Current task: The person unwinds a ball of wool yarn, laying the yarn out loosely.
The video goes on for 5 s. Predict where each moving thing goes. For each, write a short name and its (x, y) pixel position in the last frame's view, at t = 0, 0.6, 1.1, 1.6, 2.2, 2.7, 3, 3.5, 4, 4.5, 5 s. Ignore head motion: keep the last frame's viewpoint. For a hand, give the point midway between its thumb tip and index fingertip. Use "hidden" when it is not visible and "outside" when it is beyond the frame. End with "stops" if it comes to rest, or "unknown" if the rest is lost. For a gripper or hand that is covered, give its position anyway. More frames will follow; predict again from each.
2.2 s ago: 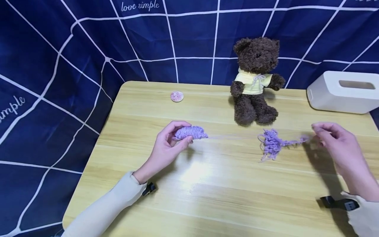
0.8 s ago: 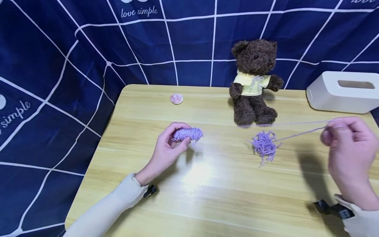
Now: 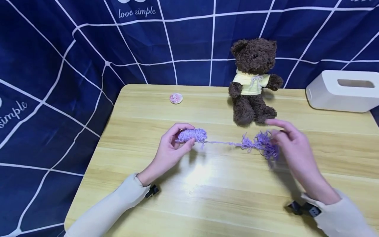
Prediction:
purple wool yarn ball: (192, 135) (198, 135) (195, 135) (194, 137) (182, 129) (181, 146) (183, 141) (180, 138) (175, 130) (166, 133) (166, 129)
left hand: (199, 136) (205, 136) (203, 135) (198, 138) (185, 138) (195, 139) (199, 143) (194, 138) (187, 128) (181, 127) (179, 126)
right hand: (277, 125) (222, 141) (227, 148) (279, 130) (277, 141) (299, 132) (321, 124) (364, 119) (376, 124) outside unknown

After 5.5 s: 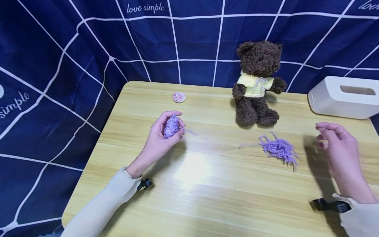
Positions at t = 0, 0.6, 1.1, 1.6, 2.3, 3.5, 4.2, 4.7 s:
purple wool yarn ball: (172, 126) (182, 129) (187, 132) (186, 133) (187, 136) (170, 128) (176, 126) (173, 124)
left hand: (188, 124) (199, 128) (204, 132) (200, 134) (199, 136) (187, 131) (184, 126) (179, 121)
right hand: (326, 127) (248, 131) (215, 140) (251, 134) (323, 120) (362, 126) unknown

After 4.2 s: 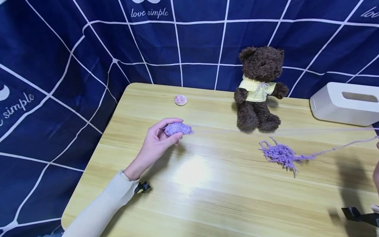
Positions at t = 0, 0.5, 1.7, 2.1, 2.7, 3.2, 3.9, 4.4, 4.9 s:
purple wool yarn ball: (178, 129) (174, 126) (192, 133) (188, 133) (181, 131) (181, 130) (190, 133) stops
left hand: (186, 129) (180, 124) (195, 134) (190, 134) (183, 133) (183, 131) (192, 133) (196, 135) (193, 135)

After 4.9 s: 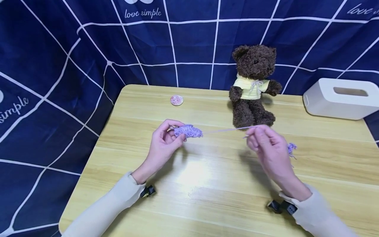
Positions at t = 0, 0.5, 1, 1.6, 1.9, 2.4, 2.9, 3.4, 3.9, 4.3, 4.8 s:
purple wool yarn ball: (188, 132) (185, 132) (182, 137) (180, 135) (184, 140) (181, 139) (176, 133) (180, 130) (186, 133) (187, 131) (183, 132)
left hand: (189, 132) (186, 133) (188, 136) (187, 134) (195, 141) (190, 139) (183, 132) (189, 132) (193, 135) (195, 134) (190, 133)
right hand: (258, 133) (319, 123) (343, 119) (349, 120) (352, 120) (375, 124) (363, 129) (290, 122) (234, 134) (212, 140) (254, 128)

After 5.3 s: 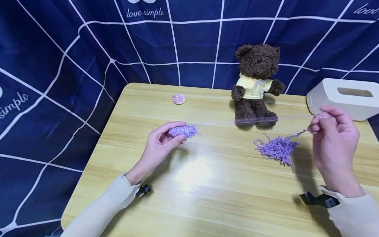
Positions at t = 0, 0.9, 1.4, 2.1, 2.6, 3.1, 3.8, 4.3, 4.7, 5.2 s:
purple wool yarn ball: (184, 131) (177, 130) (177, 127) (186, 130) (191, 130) (184, 134) (178, 135) (186, 138) (179, 137) (170, 127)
left hand: (190, 132) (184, 129) (182, 126) (192, 130) (196, 132) (196, 134) (191, 133) (194, 140) (192, 136) (181, 126)
right hand: (328, 111) (364, 116) (361, 121) (266, 127) (222, 140) (258, 134) (318, 118) (354, 117) (371, 120) outside

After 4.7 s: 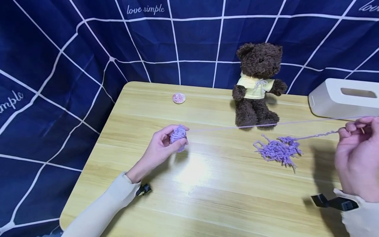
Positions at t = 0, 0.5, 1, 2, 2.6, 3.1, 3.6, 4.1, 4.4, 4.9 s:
purple wool yarn ball: (178, 136) (169, 126) (166, 124) (182, 124) (198, 126) (212, 132) (212, 136) (207, 137) (200, 126) (193, 125)
left hand: (191, 135) (180, 126) (176, 121) (194, 122) (210, 124) (227, 133) (224, 137) (216, 133) (209, 125) (202, 123)
right hand: (376, 121) outside (361, 125) (250, 126) (228, 137) (260, 148) (293, 140) (301, 143) (312, 145) outside

